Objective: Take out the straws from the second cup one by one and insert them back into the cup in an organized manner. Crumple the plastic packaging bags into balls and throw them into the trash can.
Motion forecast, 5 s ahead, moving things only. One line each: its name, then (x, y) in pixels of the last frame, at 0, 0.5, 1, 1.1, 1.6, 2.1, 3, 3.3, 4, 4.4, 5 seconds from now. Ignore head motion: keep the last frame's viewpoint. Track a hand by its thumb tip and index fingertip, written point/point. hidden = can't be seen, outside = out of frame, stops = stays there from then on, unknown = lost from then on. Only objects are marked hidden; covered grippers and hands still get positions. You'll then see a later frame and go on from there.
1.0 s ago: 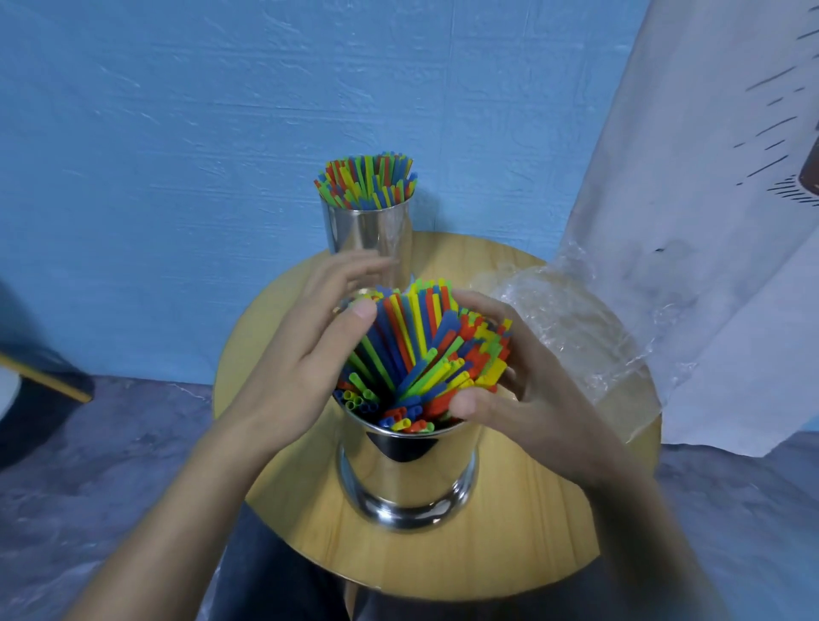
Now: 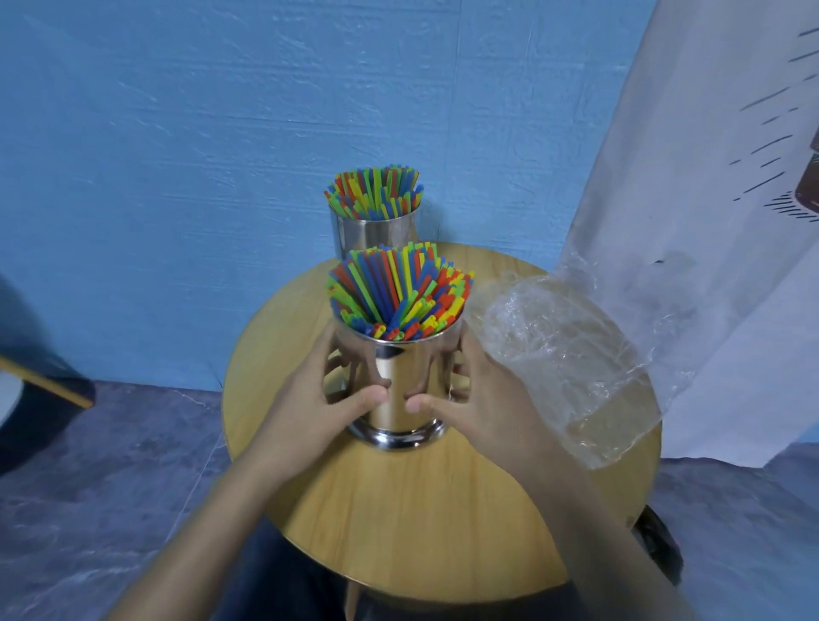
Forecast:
steel cup of colorful straws: (398, 362) (460, 306) (473, 279) (474, 276) stops
clear plastic packaging bags: (572, 359) (572, 359) (572, 359) (572, 359) (572, 359) (572, 359) (548, 388) (518, 384) (509, 405) (511, 406) (680, 448)
left hand: (388, 392)/(360, 319) (458, 332)/(409, 269) (454, 323)/(428, 316) (456, 318)/(432, 316) (446, 344)/(436, 336) (440, 403)/(433, 390) (476, 435)/(478, 406) (477, 412)/(448, 427) (487, 404)/(492, 398) (486, 404)/(487, 389) (664, 468)/(672, 418)
right hand: (403, 406)/(437, 321) (473, 353)/(499, 309) (485, 330)/(505, 301) (486, 325)/(507, 297) (482, 343)/(491, 328) (471, 402)/(476, 388) (512, 437)/(497, 442) (509, 445)/(520, 396) (532, 403)/(547, 355) (517, 432)/(526, 381) (676, 497)/(679, 442)

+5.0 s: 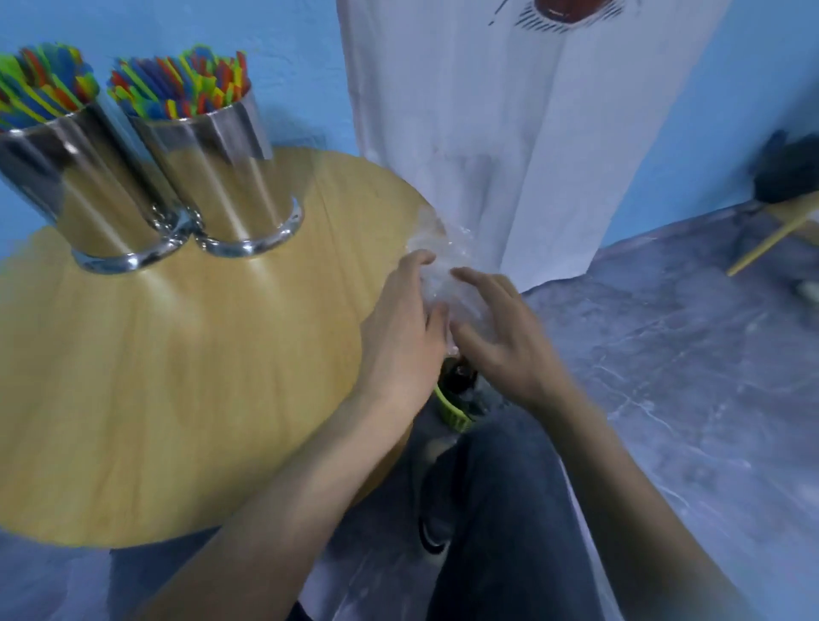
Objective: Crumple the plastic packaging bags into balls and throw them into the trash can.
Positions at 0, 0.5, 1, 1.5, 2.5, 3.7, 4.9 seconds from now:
clear plastic packaging bags: (448, 275) (540, 328) (508, 360) (488, 367) (478, 375) (510, 388) hidden
left hand: (439, 298)/(433, 250) (531, 328)/(531, 314) (504, 374)/(500, 351) (479, 377)/(481, 359) (470, 386)/(472, 374) (405, 316)/(382, 296) (130, 286)/(116, 272)
right hand: (453, 319)/(452, 270) (554, 344)/(552, 313) (516, 373)/(519, 361) (505, 380)/(501, 366) (486, 387)/(489, 375) (450, 298)/(448, 279) (217, 269)/(219, 246)

